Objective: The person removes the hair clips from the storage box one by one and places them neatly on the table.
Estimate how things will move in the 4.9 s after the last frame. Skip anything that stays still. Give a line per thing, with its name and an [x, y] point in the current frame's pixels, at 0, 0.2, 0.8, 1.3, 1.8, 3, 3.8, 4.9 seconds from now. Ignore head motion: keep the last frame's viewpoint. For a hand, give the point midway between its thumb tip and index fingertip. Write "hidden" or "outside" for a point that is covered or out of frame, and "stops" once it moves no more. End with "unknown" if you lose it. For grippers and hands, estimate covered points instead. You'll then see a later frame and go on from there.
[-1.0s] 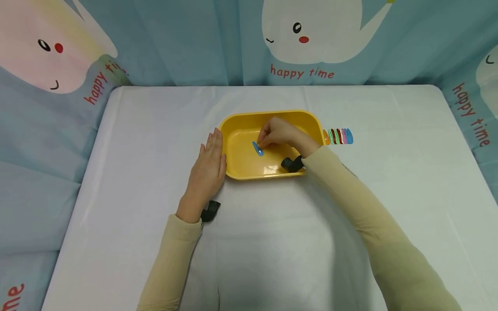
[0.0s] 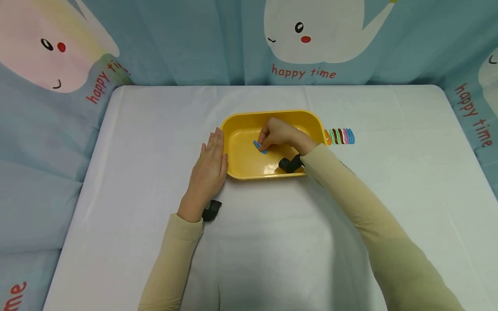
blue hair clip: [260, 148] [260, 146] [262, 142] [267, 140] [278, 138] [312, 135] [329, 133] [354, 132]
right hand: [255, 147] [255, 147] [258, 141] [264, 139] [275, 137] [309, 134] [327, 132] [354, 131]

